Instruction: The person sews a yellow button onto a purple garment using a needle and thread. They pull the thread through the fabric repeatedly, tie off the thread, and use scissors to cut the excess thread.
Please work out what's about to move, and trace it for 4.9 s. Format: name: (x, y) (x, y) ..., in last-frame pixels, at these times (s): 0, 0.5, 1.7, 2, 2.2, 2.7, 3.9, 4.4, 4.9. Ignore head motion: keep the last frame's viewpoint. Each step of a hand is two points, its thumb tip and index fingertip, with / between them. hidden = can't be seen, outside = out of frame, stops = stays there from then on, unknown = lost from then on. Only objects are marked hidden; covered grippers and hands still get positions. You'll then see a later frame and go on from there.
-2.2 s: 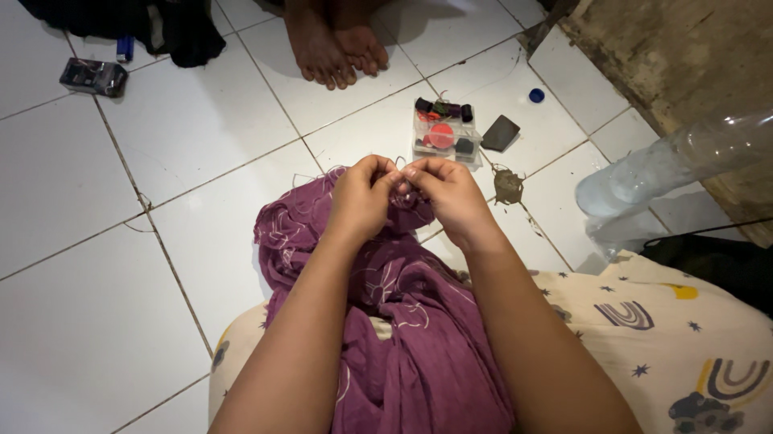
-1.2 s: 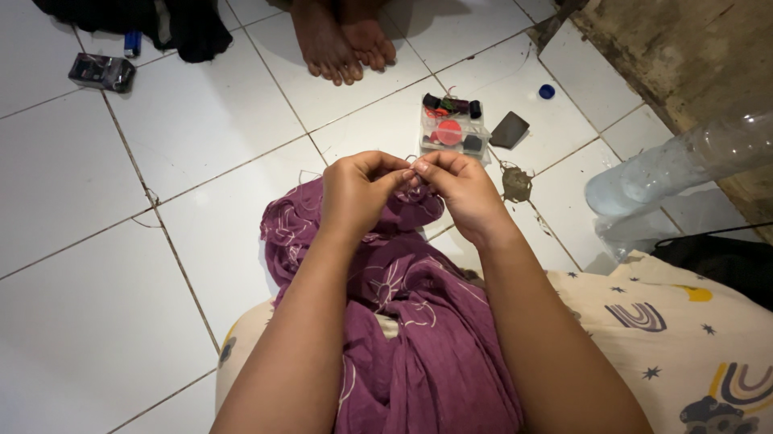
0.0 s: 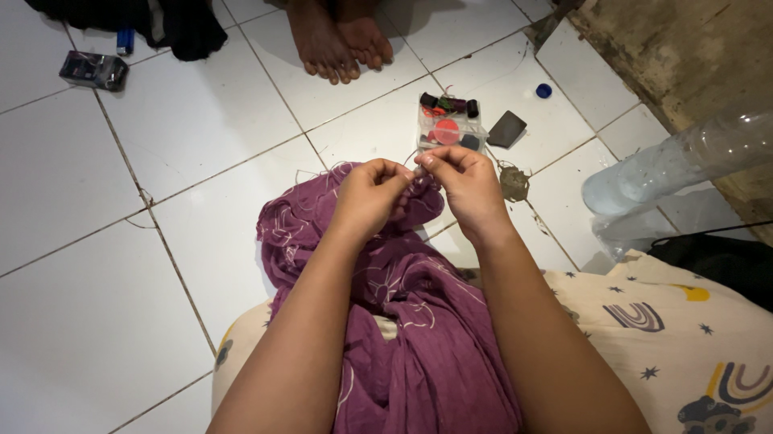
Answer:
left hand: (409, 174)/(409, 178) (419, 192)/(421, 151) (403, 168)/(410, 167) (404, 164)/(410, 164) (406, 168)/(410, 168) (418, 168)/(424, 168) (420, 164)/(426, 164) (423, 162)/(427, 162) (415, 161)/(407, 163)
right hand: (426, 157)/(421, 159) (423, 170)/(422, 165) (430, 169)/(432, 149) (430, 170)/(427, 148) (436, 168)/(431, 147) (437, 170)/(437, 164) (429, 166)/(437, 158) (433, 159)/(435, 156) (437, 154)/(437, 152)

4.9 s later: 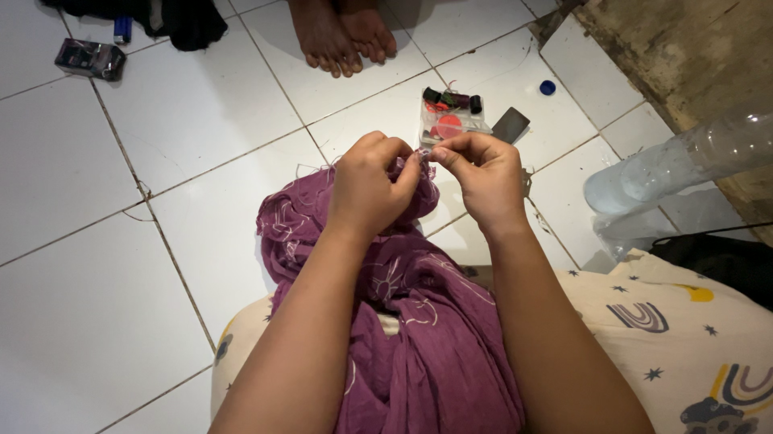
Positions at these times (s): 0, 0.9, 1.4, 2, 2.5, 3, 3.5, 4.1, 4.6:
sewing needle with thread: (426, 152) (434, 156) (429, 148) (421, 147) (420, 143) (435, 143) (421, 142) (419, 147) (407, 158)
left hand: (416, 157)/(408, 159) (422, 165)/(406, 173) (425, 159)/(415, 149) (420, 157)/(412, 152) (417, 147)/(415, 140) (433, 153)/(436, 136) (412, 145)/(400, 147) (414, 154)/(395, 171) (405, 146)/(393, 149)

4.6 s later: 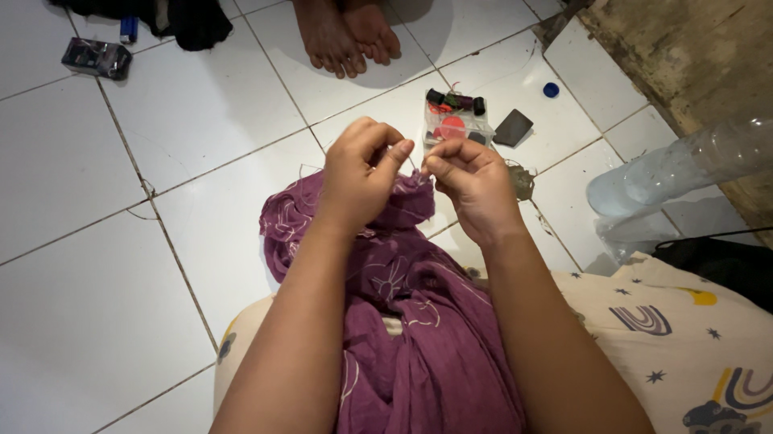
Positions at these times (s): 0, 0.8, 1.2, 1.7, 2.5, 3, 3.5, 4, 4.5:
sewing needle with thread: (411, 158) (413, 150) (417, 150) (421, 148) (427, 146) (427, 145) (428, 149) (428, 154) (407, 148)
left hand: (408, 146)/(397, 149) (414, 133)/(402, 137) (421, 140)/(408, 139) (405, 139)/(396, 139) (425, 154)/(417, 152) (423, 154)/(414, 151) (423, 156)/(417, 154) (424, 157)/(416, 157) (408, 154)/(410, 161)
right hand: (430, 160)/(433, 157) (443, 153)/(442, 152) (431, 163)/(428, 159) (436, 158)/(436, 155) (440, 150)/(443, 146) (441, 143)/(443, 136) (436, 146)/(437, 146) (444, 155)/(457, 121) (442, 155)/(452, 122)

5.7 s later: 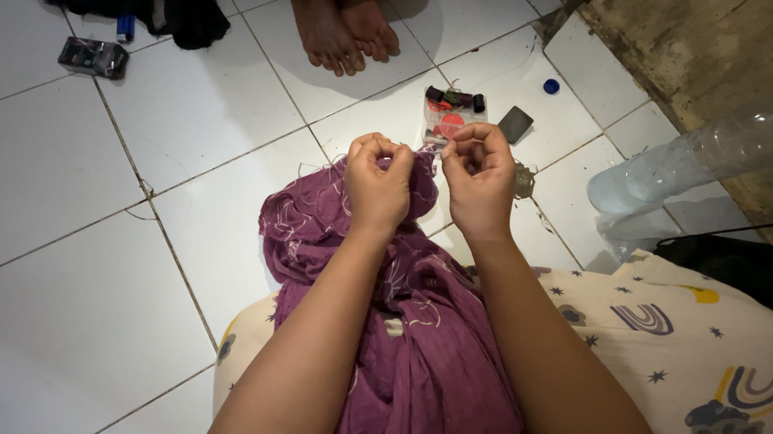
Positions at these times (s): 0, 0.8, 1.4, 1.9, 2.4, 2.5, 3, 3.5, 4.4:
sewing needle with thread: (426, 148) (436, 157) (436, 156) (429, 153) (434, 153) (428, 156) (415, 145) (428, 151) (399, 127)
left hand: (405, 147)/(398, 155) (429, 158)/(428, 157) (416, 164)/(425, 140) (417, 150)/(410, 148) (424, 160)/(420, 138) (425, 162)/(420, 149) (407, 132)/(409, 154) (423, 155)/(419, 150) (390, 142)/(383, 142)
right hand: (444, 149)/(457, 138) (450, 158)/(459, 143) (460, 154)/(467, 140) (459, 150)/(470, 140) (455, 151)/(464, 140) (453, 152)/(463, 141) (452, 152)/(463, 141) (454, 148)/(464, 139) (460, 108)/(456, 106)

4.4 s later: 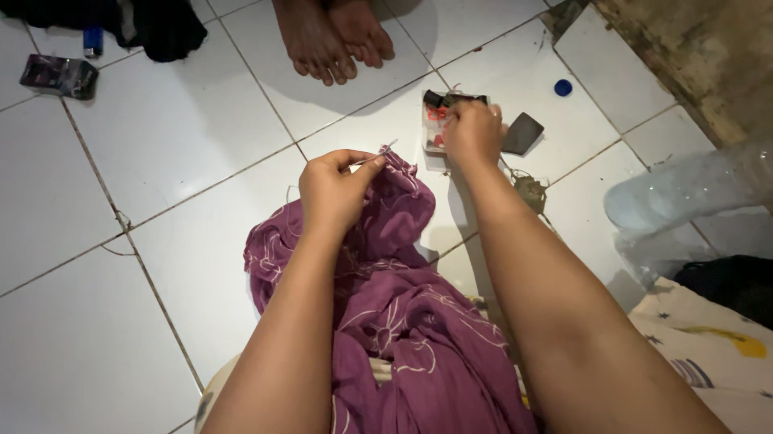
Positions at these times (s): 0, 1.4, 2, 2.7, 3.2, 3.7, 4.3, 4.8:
small red-handled scissors: (440, 117) (441, 102) (445, 139) (380, 185) (404, 197) (407, 195) (410, 191) (409, 188)
sewing needle with thread: (389, 146) (389, 153) (393, 164) (383, 147) (391, 158) (394, 162) hidden hidden
left hand: (380, 161)/(373, 161) (379, 167)/(374, 168) (387, 173)/(380, 174) (379, 161)/(371, 167) (382, 164)/(382, 167) (382, 164)/(392, 169) (386, 172)/(398, 172) (394, 177)/(393, 148)
right hand: (454, 118)/(450, 116) (458, 89)/(471, 76) (461, 145)/(462, 133) (391, 201)/(399, 191) (408, 215)/(413, 203) (414, 201)/(417, 204) (417, 195)/(420, 201) (422, 193)/(420, 196)

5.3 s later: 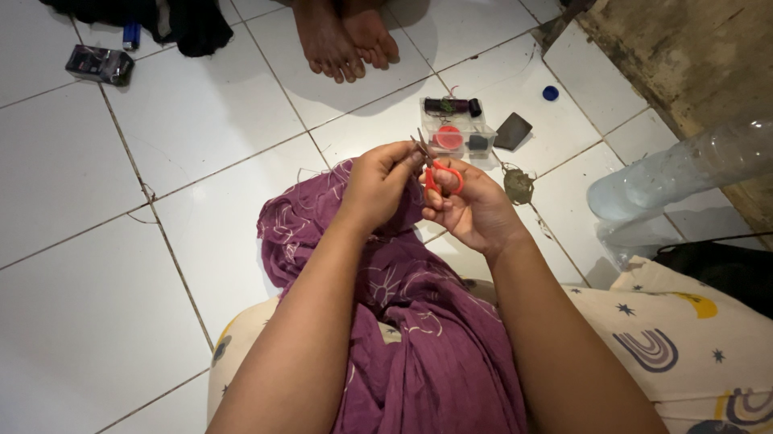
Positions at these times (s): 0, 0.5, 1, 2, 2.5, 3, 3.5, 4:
small red-handled scissors: (432, 165) (435, 162) (457, 148) (463, 214) (462, 197) stops
sewing needle with thread: hidden hidden (423, 148) (404, 140) (407, 141) hidden hidden hidden
left hand: (419, 158)/(426, 155) (421, 156)/(423, 157) (422, 156)/(427, 154) (407, 145)/(421, 146) (408, 147)/(423, 149) (416, 155)/(428, 155) (400, 172)/(410, 152) (398, 165)/(391, 148)
right hand: (444, 171)/(434, 172) (449, 165)/(445, 174) (463, 155)/(452, 160) (473, 219)/(477, 218) (479, 207)/(480, 202) (430, 170)/(426, 159) (451, 162)/(450, 149) (433, 177)/(431, 155)

